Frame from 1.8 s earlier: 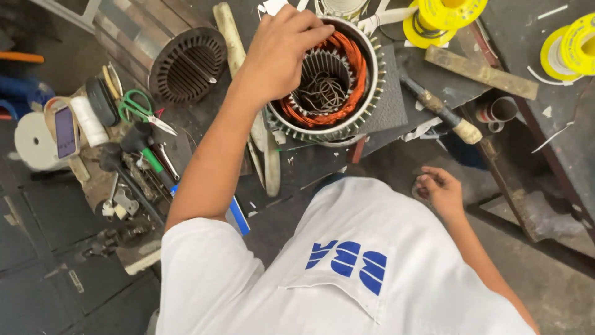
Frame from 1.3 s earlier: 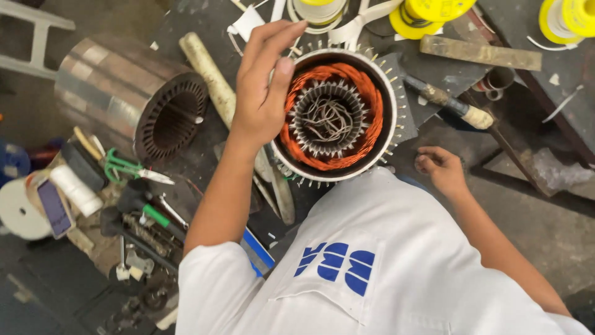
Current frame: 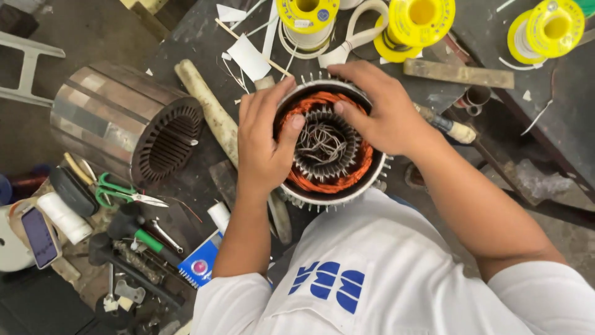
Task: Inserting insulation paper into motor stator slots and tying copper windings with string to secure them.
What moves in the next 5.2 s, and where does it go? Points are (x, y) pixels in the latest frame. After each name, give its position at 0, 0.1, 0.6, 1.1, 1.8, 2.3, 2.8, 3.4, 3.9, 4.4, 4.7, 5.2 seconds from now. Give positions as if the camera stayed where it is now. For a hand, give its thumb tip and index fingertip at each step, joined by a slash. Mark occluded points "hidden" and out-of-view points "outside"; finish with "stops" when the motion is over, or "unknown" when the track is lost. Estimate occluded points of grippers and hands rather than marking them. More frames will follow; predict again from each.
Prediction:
white insulation paper sheet: (249, 58) (249, 58) (247, 50) (250, 30) (330, 101) (350, 119) (360, 131) (331, 128) (331, 136) (394, 54) (406, 94) (415, 83)
left hand: (297, 116)/(293, 81) (271, 109)/(274, 77) (241, 60)/(233, 47) (237, 36)/(234, 24) (299, 97)/(294, 93) (314, 127)/(306, 134) (304, 151)/(295, 125) (306, 137)/(314, 120) (301, 146)/(294, 113) (282, 138)/(271, 101) (275, 134)/(265, 107) (266, 131)/(259, 111)
right hand: (337, 103)/(331, 68) (338, 101)/(331, 66) (339, 91)/(331, 61) (338, 97)/(331, 65) (351, 95)/(365, 90) (368, 88)/(383, 93) (384, 122)/(400, 75) (361, 127)/(370, 80) (337, 103)/(330, 101) (416, 50)/(415, 28) (413, 97)/(419, 78) (425, 92)/(430, 75)

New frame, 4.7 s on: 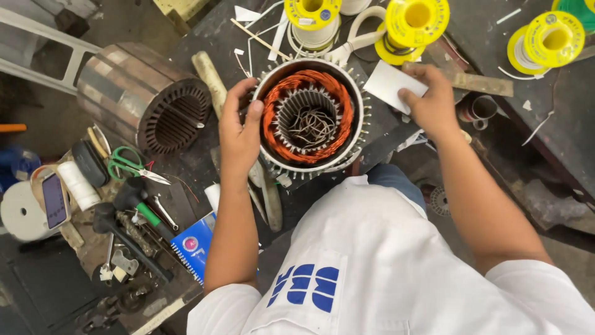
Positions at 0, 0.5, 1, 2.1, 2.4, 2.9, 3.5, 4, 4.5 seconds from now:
finned motor stator with copper windings: (310, 116) (306, 119) (306, 119) (314, 119) (311, 115) (313, 111) (306, 120) (312, 129) (312, 129)
white insulation paper sheet: (394, 87) (405, 85) (407, 86) hidden hidden hidden (412, 88) stops
small spool of white string: (213, 196) (213, 196) (213, 196) (213, 196) (213, 196) (213, 196) (212, 200) (255, 109) (299, 90)
left hand: (258, 100)/(254, 78) (253, 100)/(248, 83) (254, 102)/(254, 88) (257, 110)/(251, 89) (254, 108)/(253, 90) (220, 125)/(220, 114) (218, 196)/(202, 193) (253, 128)/(218, 68) (291, 104)/(270, 79)
right hand: (402, 92)/(408, 73) (420, 94)/(426, 78) (422, 93)/(423, 73) (352, 85)/(338, 59) (351, 84)/(338, 57) (353, 84)/(339, 58) (342, 86)/(332, 55) (321, 151)/(309, 74) (333, 138)/(321, 89)

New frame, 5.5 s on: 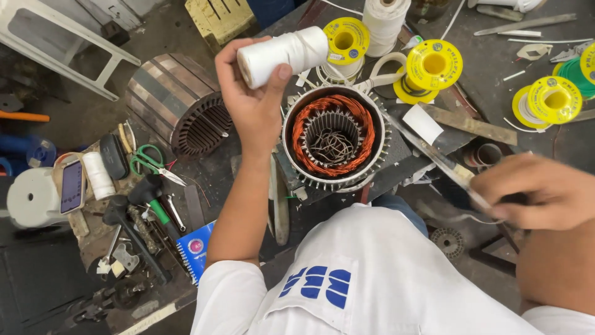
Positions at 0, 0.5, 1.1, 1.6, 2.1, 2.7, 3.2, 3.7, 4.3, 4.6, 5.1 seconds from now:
small spool of white string: (284, 57) (243, 49) (374, 94) (399, 91) (473, 97) (422, 99) (398, 100) stops
length of white tying string: (437, 160) (466, 147) (405, 161) (433, 144) (499, 168) (499, 222) (447, 199) (468, 192) (442, 182) (427, 225) (432, 214)
left hand: (286, 68)/(252, 45) (211, 64)/(223, 45) (371, 103)/(345, 58) (399, 107)/(357, 82) (480, 112)/(463, 87) (426, 114)/(425, 96) (456, 175)/(463, 185) (442, 205)/(436, 221) (346, 230)/(347, 237) (425, 230)/(427, 234) (397, 219)/(403, 224)
right hand: (485, 207)/(495, 213) (515, 172)/(520, 183) (419, 133)/(424, 85) (434, 164)/(419, 170) (509, 235)/(499, 231) (537, 268)/(524, 269) (459, 220)/(449, 209) (502, 183)/(499, 180) (541, 140)/(536, 136) (436, 219)/(414, 213) (471, 211)/(464, 218)

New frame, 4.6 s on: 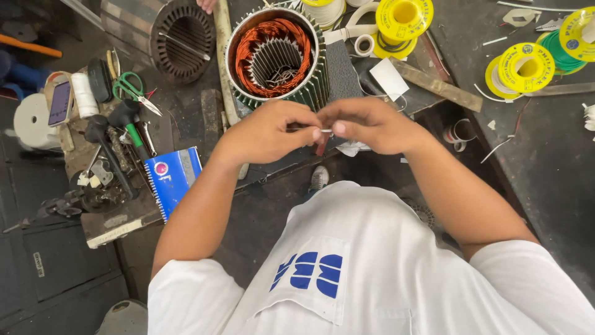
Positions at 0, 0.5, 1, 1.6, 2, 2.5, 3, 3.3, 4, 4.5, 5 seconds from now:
length of white tying string: (325, 131) (337, 127) (302, 75) (304, 40) (417, 85) (368, 100) (327, 56) (308, 47) (318, 80) (324, 50) (348, 14)
left hand: (319, 132)/(325, 140) (297, 120)/(304, 129) (131, 59)/(140, 70) (91, 3)/(98, 12) (396, 80)/(398, 105) (344, 101)/(352, 102) (307, 70)/(317, 44) (299, 53)/(297, 40) (279, 56)/(284, 57) (231, 3)/(234, 11) outside/(322, 7)
right hand: (334, 126)/(321, 123) (378, 132)/(373, 141) (484, 94)/(476, 107) (492, 38)/(492, 48) (392, 104)/(388, 117) (375, 111)/(365, 100) (341, 57)/(334, 62) (319, 53)/(319, 59) (356, 100)/(353, 108) (434, 101)/(434, 112) (355, 38)/(347, 31)

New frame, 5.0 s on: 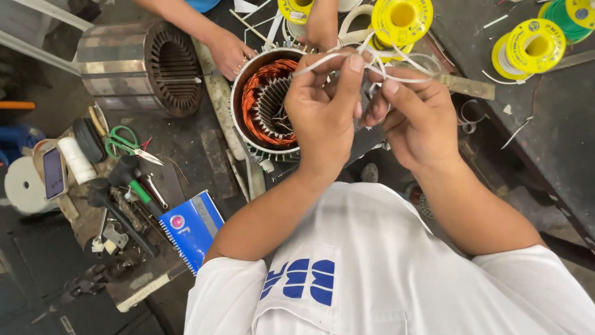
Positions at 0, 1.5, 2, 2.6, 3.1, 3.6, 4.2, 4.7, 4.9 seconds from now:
length of white tying string: (377, 65) (354, 168) (322, 236) (299, 137) (266, 133) (270, 131) (284, 142) (288, 145) (289, 146)
left hand: (356, 61)/(350, 67) (355, 191)/(352, 197) (288, 272)/(295, 265) (256, 169)/(252, 163) (234, 136)/(231, 135) (244, 150)/(241, 142) (241, 125)/(236, 116) (244, 117)/(231, 113) (231, 115)/(230, 108)
right hand: (385, 85)/(372, 76) (360, 169)/(329, 135) (376, 210)/(368, 227) (357, 86)/(331, 75) (321, 142)/(275, 61) (317, 128)/(289, 67) (289, 78)/(265, 54) (291, 60)/(281, 55) (290, 51)/(286, 52)

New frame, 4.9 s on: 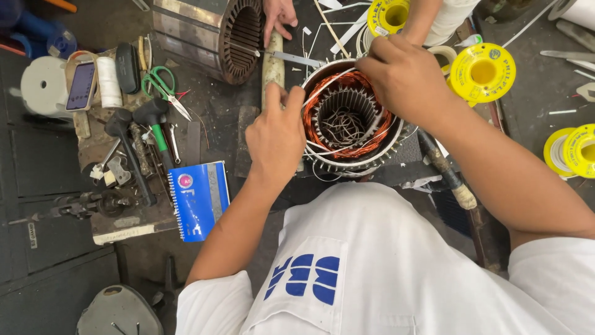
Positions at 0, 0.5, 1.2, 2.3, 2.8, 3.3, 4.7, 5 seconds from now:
length of white tying string: (335, 156) (336, 156) (345, 150) (344, 151) (348, 154) (348, 151) (333, 159) (333, 160)
left hand: (293, 106)/(297, 99) (310, 101)/(305, 88) (319, 120)/(314, 97) (330, 141)/(315, 123) (334, 161)/(327, 154) (328, 172)/(333, 152) (288, 146)/(312, 145) (287, 147)/(315, 141)
right hand: (374, 66)/(370, 66) (378, 82)/(356, 61) (389, 105)/(379, 76) (392, 132)/(390, 119) (395, 112)/(396, 89) (403, 128)/(404, 106) (354, 180)/(352, 173) (445, 139)/(442, 133)

